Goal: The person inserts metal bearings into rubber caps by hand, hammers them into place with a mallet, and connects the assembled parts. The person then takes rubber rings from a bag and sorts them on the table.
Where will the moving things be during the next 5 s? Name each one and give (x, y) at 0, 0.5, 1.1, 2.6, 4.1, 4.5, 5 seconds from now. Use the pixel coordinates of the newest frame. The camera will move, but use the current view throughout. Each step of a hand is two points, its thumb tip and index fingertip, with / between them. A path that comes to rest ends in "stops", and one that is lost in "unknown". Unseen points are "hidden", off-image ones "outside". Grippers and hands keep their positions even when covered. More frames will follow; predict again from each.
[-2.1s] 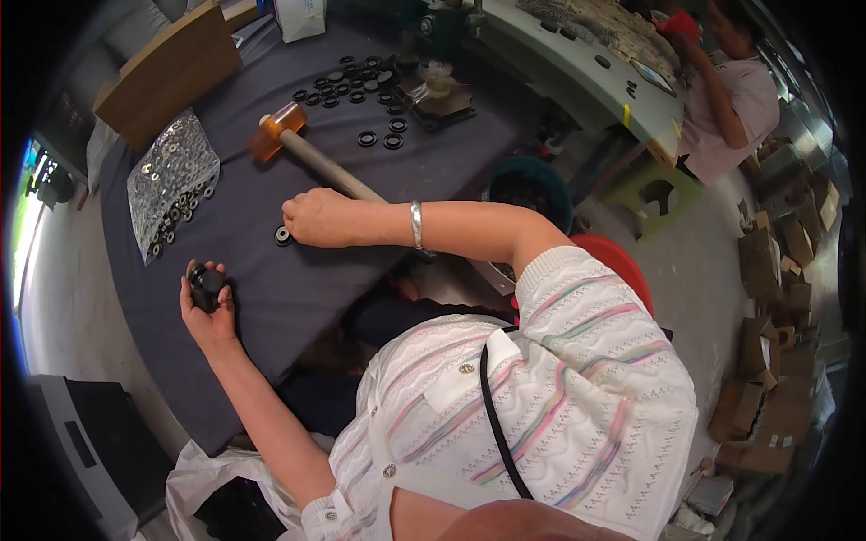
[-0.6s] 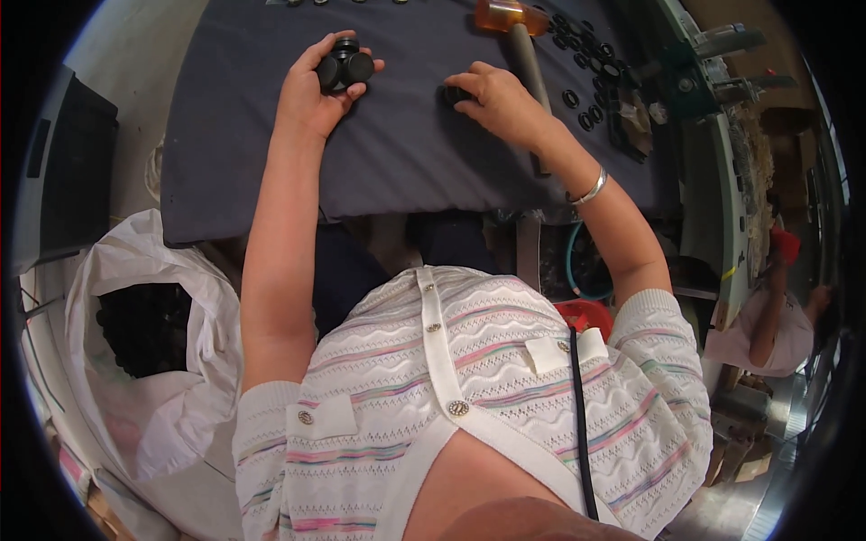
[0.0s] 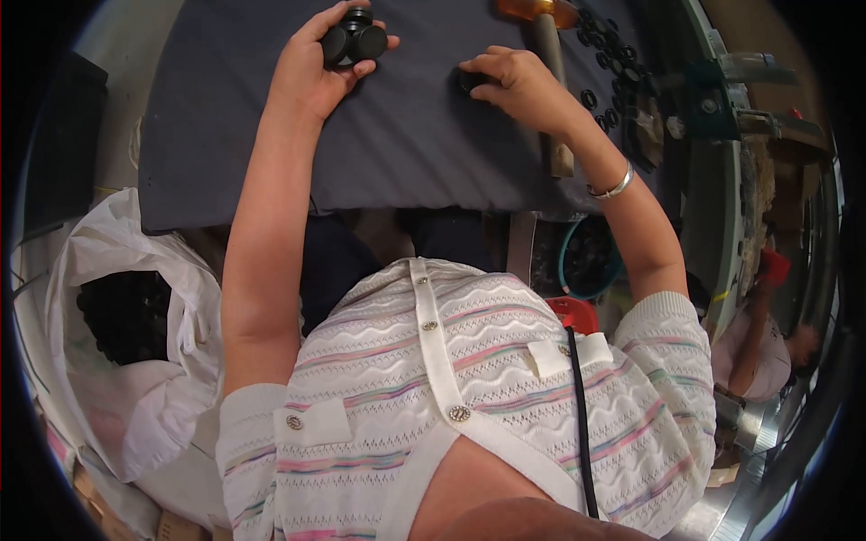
small bunch of assembled black caps: (353, 39) (357, 39) (363, 39) (338, 42) (400, 27) (398, 31) (353, 31)
left hand: (336, 8)/(364, 5) (339, 7)/(360, 7) (347, 3)/(367, 7) (322, 11)/(352, 8) outside (370, 0)/outside (341, 1)/outside
right hand: (474, 93)/(464, 69) (478, 91)/(467, 67) (495, 73)/(478, 58) (606, 65)/(607, 53) (143, 275)/(138, 273) (129, 311)/(129, 311) (442, 127)/(428, 107)

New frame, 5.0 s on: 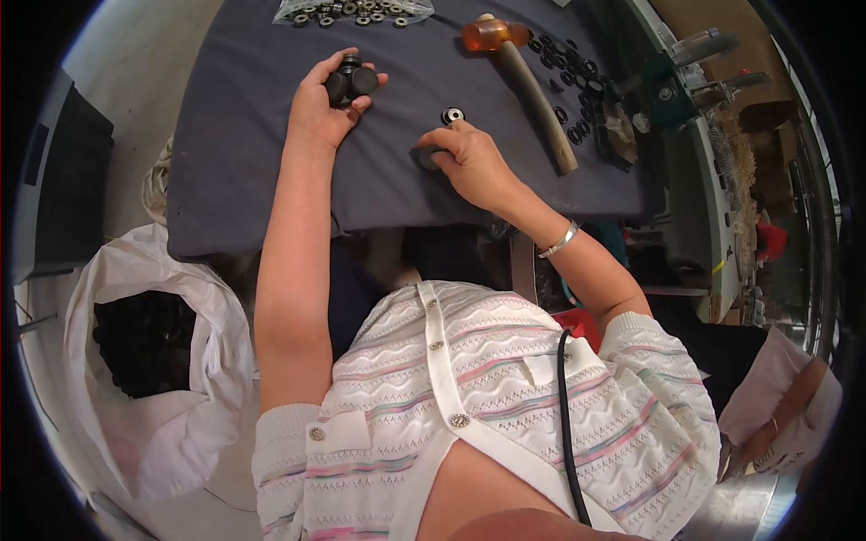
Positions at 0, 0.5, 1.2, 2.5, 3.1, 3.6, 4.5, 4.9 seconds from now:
orange-headed mallet with wooden handle: (520, 77) (520, 77) (520, 77) (540, 67) (552, 74) (520, 89) (524, 97) (524, 97)
small bunch of assembled black caps: (349, 81) (343, 85) (348, 83) (346, 81) (346, 80) (343, 83) (386, 136) (402, 158)
black rubber cap: (429, 157) (462, 119) (452, 113) (451, 116) (451, 116) (451, 116) (438, 111) (422, 125)
left hand: (337, 55)/(353, 53) (330, 57)/(350, 54) (334, 57)/(355, 54) (333, 55)/(354, 52) (334, 54)/(356, 51) (332, 56)/(352, 53) (379, 96)/(390, 94) (401, 116)/(415, 122)
right hand: (434, 155)/(420, 139) (459, 138)/(452, 113) (453, 124)/(445, 103) (528, 95)/(530, 57) (544, 124)/(542, 70) (521, 105)/(523, 83) (440, 134)/(434, 94) (432, 139)/(425, 106)

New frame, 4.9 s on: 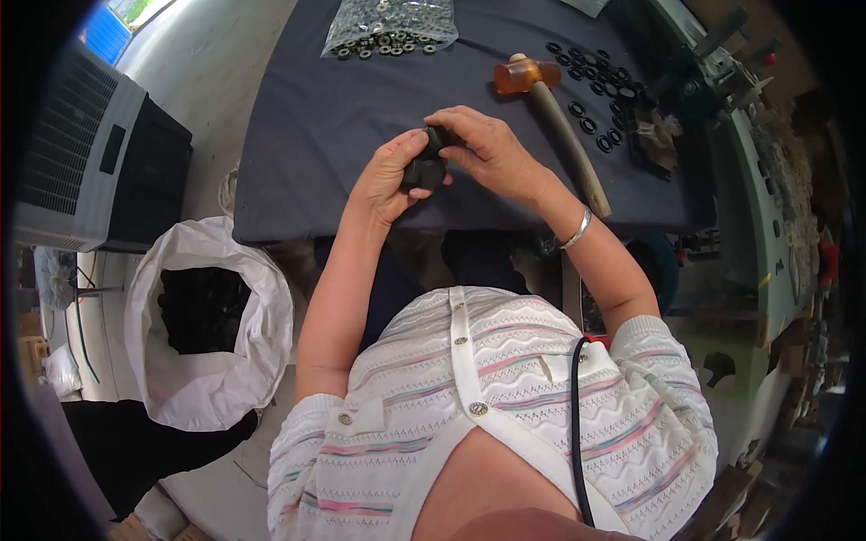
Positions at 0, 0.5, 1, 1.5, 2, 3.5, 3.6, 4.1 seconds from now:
orange-headed mallet with wooden handle: (549, 112) (549, 112) (549, 112) (546, 109) (551, 94) hidden hidden hidden
small bunch of assembled black caps: (424, 168) (285, 144) hidden hidden hidden hidden hidden hidden
black rubber cap: (434, 138) (345, 107) hidden hidden hidden hidden hidden hidden
left hand: (418, 131)/(436, 136) (253, 135)/(267, 123) (173, 185)/(190, 194) (265, 166)/(293, 162) (337, 168)/(343, 165) (367, 183)/(365, 178) stops
right hand: (444, 150)/(432, 121) (336, 84)/(317, 92) (202, 138)/(212, 147) (509, 117)/(520, 94) (568, 117)/(572, 107) (566, 94)/(582, 81) (565, 90)/(579, 77) (556, 71)/(571, 64)

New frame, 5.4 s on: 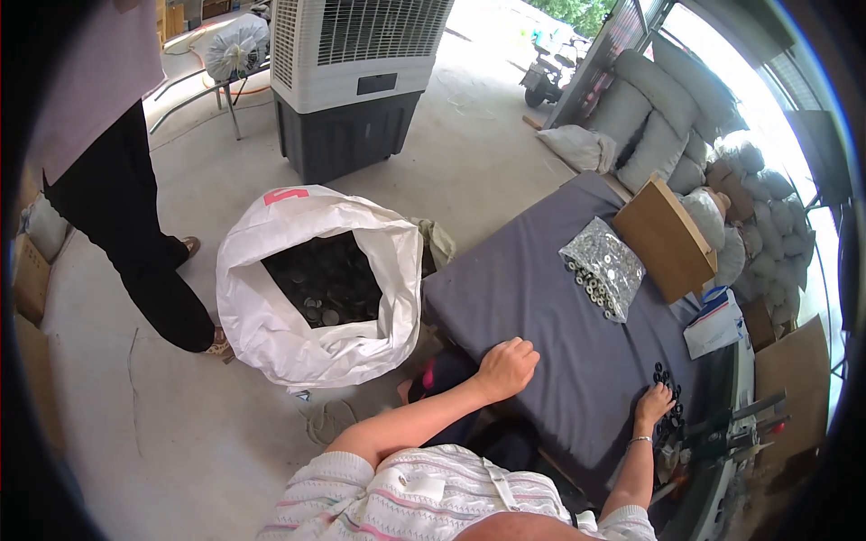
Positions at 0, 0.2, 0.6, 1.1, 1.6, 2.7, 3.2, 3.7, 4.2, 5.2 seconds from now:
left hand: (532, 363)/(530, 362) (532, 363)/(530, 362) (530, 361)/(530, 359) (529, 359)/(530, 357) (521, 358)/(519, 357) (404, 332)/(406, 327) (331, 345)/(325, 341) (342, 329)/(327, 327) (325, 335)/(316, 343) (305, 292)/(307, 287)
right hand: (652, 388)/(661, 384) (657, 384)/(667, 378) (695, 319)/(707, 304) (776, 414)/(824, 355) unknown

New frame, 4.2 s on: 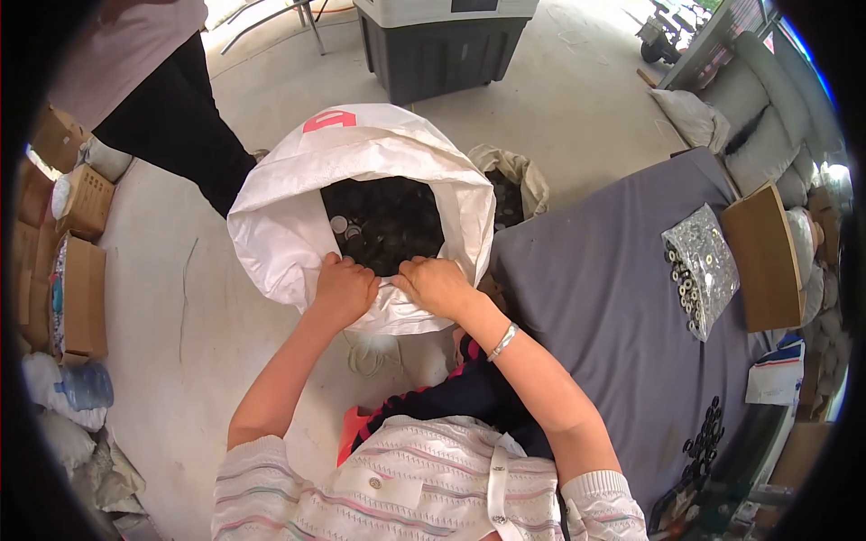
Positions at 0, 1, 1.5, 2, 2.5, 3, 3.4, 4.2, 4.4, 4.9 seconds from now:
white woven sack of black caps: (363, 216) (375, 220) (375, 220) (375, 220) (384, 216) (378, 218) (369, 219) stops
left hand: (375, 278)/(363, 285) (364, 225)/(367, 219) (342, 225)/(344, 219) (389, 204)/(391, 188) (430, 165)/(420, 153) (439, 173)/(433, 152) (401, 190)/(394, 171) (393, 196)/(375, 175) (394, 199)/(378, 179) (394, 199)/(382, 181)
right hand: (397, 284)/(412, 280) (420, 275)/(419, 265) (676, 319)/(677, 315) (653, 294)/(657, 282) (465, 263)/(467, 223) (471, 258)/(468, 224) (454, 259)/(452, 230) (395, 201)/(409, 186) (399, 200)/(409, 188) (402, 198)/(408, 190)

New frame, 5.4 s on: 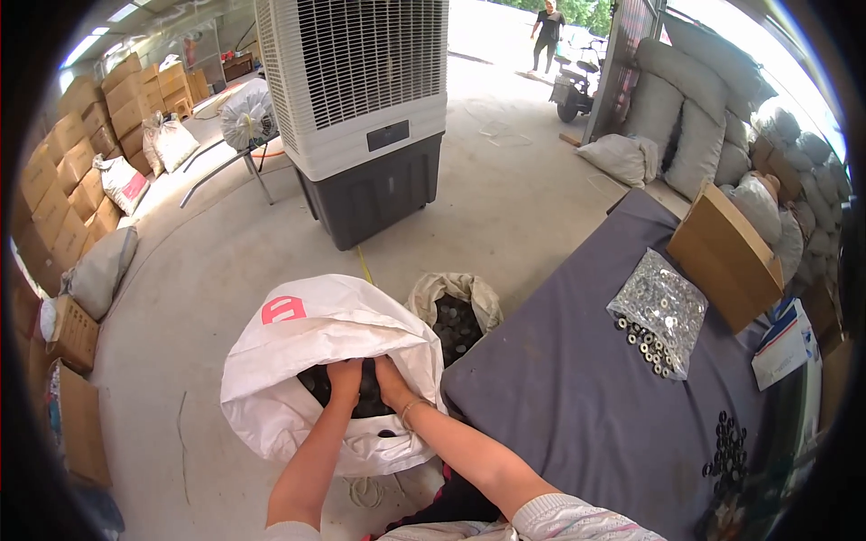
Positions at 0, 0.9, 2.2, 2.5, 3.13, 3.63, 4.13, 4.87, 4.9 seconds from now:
double handful of black rubber caps: hidden (365, 366) (345, 359) (339, 365) (487, 382) (647, 416) (631, 422) (625, 415) (625, 415)
left hand: (362, 346)/(351, 336) (352, 341)/(344, 331) (339, 355)/(335, 345) (332, 365)/(327, 352) (493, 388)/(495, 364) (660, 407)/(663, 394) (638, 403)/(649, 396) (638, 357)/(635, 350) (636, 357)/(633, 350)
right hand: (377, 342)/(372, 337) (365, 337)/(358, 331) (353, 347)/(352, 339) (346, 356)/(345, 345) (522, 387)/(523, 364) (668, 410)/(670, 399) (660, 412)/(665, 406) (683, 422)/(682, 424) (682, 422)/(681, 425)

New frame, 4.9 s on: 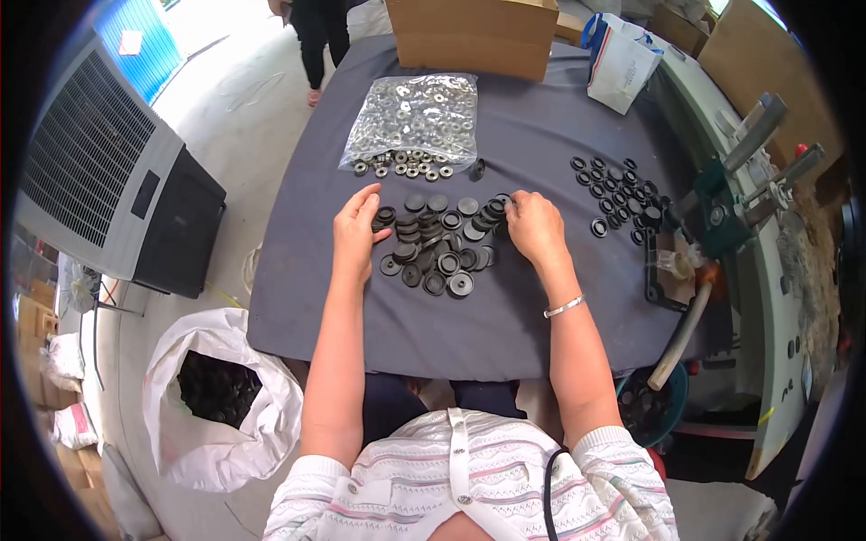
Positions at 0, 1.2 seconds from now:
left hand: (373, 195)/(379, 187) (341, 218)/(342, 206)

